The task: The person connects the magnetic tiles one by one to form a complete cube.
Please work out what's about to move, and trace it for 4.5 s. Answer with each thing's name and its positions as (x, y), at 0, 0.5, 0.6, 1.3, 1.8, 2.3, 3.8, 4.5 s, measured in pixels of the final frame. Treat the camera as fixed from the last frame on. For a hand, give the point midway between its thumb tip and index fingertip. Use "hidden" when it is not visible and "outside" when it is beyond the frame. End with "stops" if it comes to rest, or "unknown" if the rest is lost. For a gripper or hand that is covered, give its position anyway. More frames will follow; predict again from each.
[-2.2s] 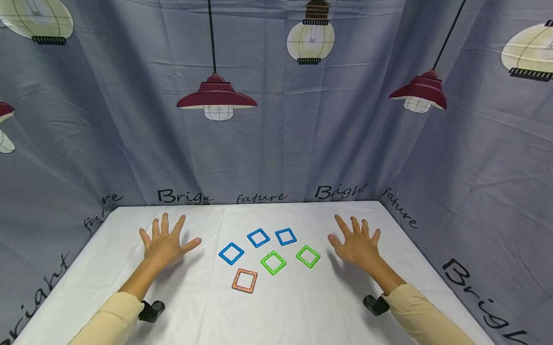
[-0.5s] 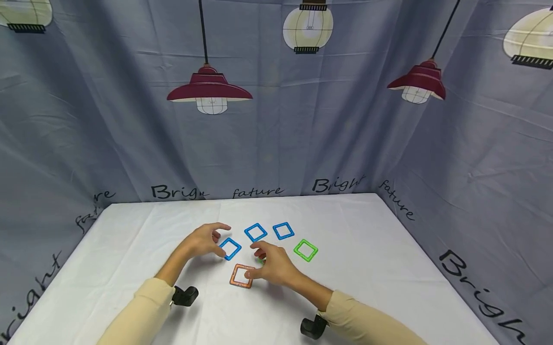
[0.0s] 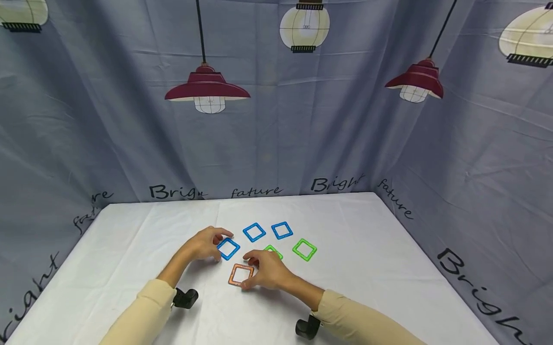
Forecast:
blue square magnetic tile: (228, 248) (224, 254) (223, 256) (221, 266) (220, 265) (221, 262) (226, 259) (225, 258)
left hand: (233, 249) (229, 254) (227, 257) (225, 267) (223, 253) (226, 250) (233, 248) (234, 247)

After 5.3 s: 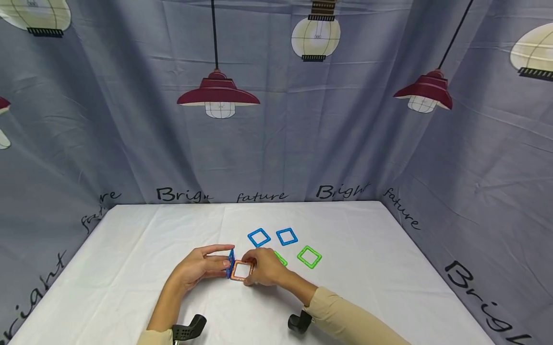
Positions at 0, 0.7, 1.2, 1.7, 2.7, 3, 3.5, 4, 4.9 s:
green square magnetic tile: (277, 261) (277, 261) (277, 261) (274, 262) (269, 257) (264, 254) (259, 251) (251, 249) (247, 250)
right hand: (249, 273) (249, 271) (271, 255) (283, 260) (279, 256) (274, 252) (268, 250) (263, 249) (259, 250)

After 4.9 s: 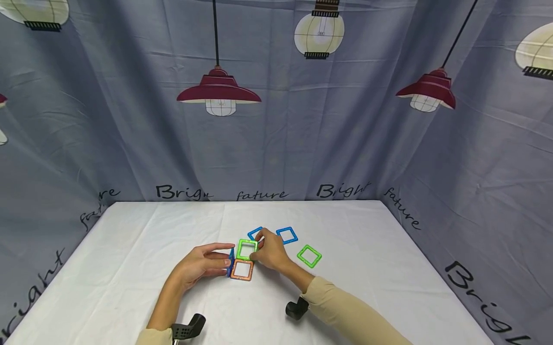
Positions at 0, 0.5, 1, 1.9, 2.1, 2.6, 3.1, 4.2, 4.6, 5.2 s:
right hand: (259, 249) (261, 246) (262, 243) (260, 250) (259, 249) (259, 249) (269, 231) (266, 233) (266, 237) (268, 242)

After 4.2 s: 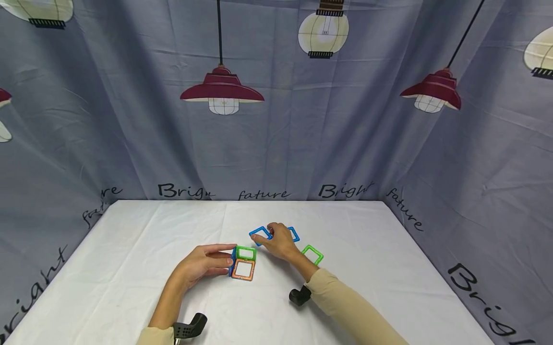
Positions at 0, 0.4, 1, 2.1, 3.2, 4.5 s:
blue square magnetic tile: (260, 236) (261, 236) (262, 240) (266, 272) (263, 272) (259, 268)
right hand: (267, 233) (267, 237) (270, 242) (276, 275) (273, 275) (266, 262)

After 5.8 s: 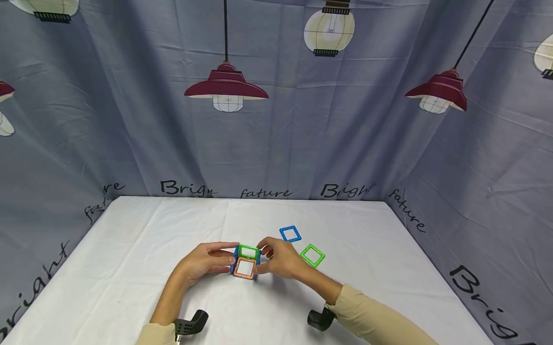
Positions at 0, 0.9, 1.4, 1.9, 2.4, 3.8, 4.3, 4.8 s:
blue square magnetic tile: (235, 260) (235, 259) (238, 261) (254, 266) (262, 263) stops
orange square magnetic tile: (245, 268) (245, 268) (250, 264) (258, 261) stops
blue square magnetic tile: (257, 265) (258, 264) (262, 255) (261, 245) stops
left hand: (243, 253) (243, 253) (242, 252) (248, 254) (254, 255) (261, 245) stops
right hand: (262, 260) (262, 260) (269, 253) (275, 245) (273, 240) (272, 248) stops

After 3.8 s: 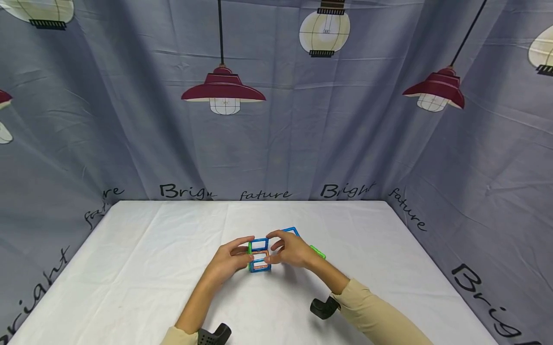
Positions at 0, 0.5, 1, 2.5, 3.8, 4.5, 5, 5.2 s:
green square magnetic tile: (316, 253) (316, 253) (316, 253) (313, 257) (295, 259) (281, 259) stops
right hand: (272, 250) (273, 250) (273, 249) (326, 260) (305, 263) (293, 261) stops

